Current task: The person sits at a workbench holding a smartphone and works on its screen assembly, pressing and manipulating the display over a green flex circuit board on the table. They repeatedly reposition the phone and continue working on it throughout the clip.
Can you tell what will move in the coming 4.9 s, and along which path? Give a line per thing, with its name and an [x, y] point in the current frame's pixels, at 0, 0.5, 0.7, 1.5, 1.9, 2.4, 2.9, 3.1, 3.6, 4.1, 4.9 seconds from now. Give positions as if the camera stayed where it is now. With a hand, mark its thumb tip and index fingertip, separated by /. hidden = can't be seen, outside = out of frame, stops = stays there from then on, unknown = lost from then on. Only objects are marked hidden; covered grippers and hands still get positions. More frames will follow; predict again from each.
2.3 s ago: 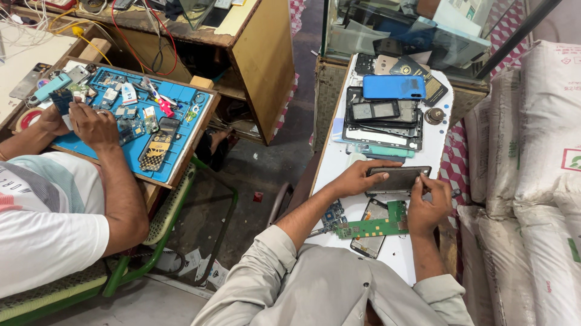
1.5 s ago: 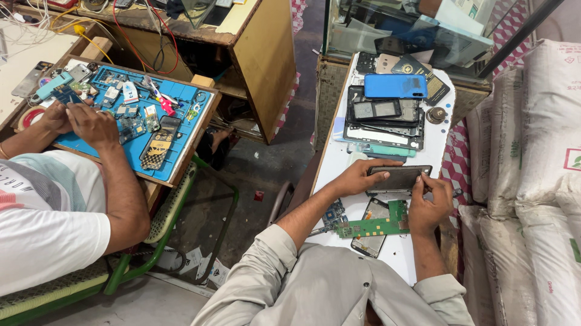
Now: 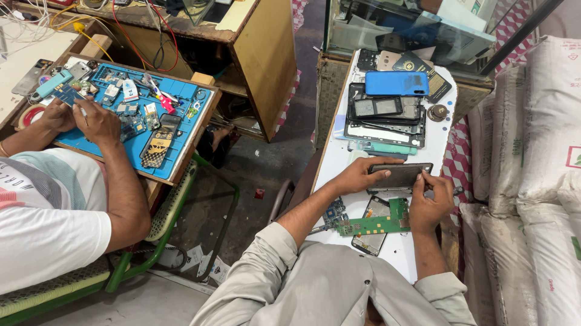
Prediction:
dark smartphone screen assembly: [399, 176] [396, 177] [392, 178] [387, 182] [389, 182] [392, 180] [400, 181] stops
left hand: [391, 175]/[401, 162] [387, 177]/[398, 163] [382, 176]/[391, 165] [370, 183]/[389, 168] [373, 181]/[390, 166] [378, 179]/[392, 164] [383, 182]/[396, 167] [389, 179]/[402, 164] stops
right hand: [420, 177]/[422, 174] [414, 179]/[418, 175] [412, 179]/[416, 174] [402, 181]/[406, 175] [404, 181]/[408, 176] [405, 180]/[408, 175] [414, 179]/[417, 173] [417, 178]/[422, 172] stops

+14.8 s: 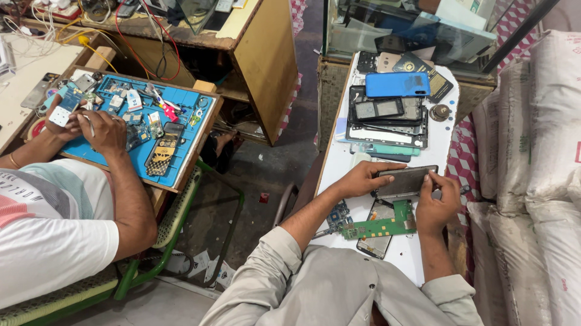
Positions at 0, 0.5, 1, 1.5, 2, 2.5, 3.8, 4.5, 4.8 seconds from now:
dark smartphone screen assembly: [407, 181] [407, 182] [406, 181] [407, 179] [412, 179] [419, 188] [407, 182] stops
left hand: [393, 181]/[404, 166] [394, 181]/[405, 166] [393, 180]/[404, 167] [393, 176]/[403, 163] [396, 174]/[406, 163] [403, 185]/[414, 170] [390, 201]/[389, 155] [390, 201]/[391, 160] [390, 201]/[391, 161]
right hand: [424, 177]/[427, 173] [424, 178]/[427, 172] [422, 179]/[425, 174] [429, 178]/[434, 171] [452, 182]/[455, 180] [455, 182]/[459, 182] [443, 179]/[447, 177] stops

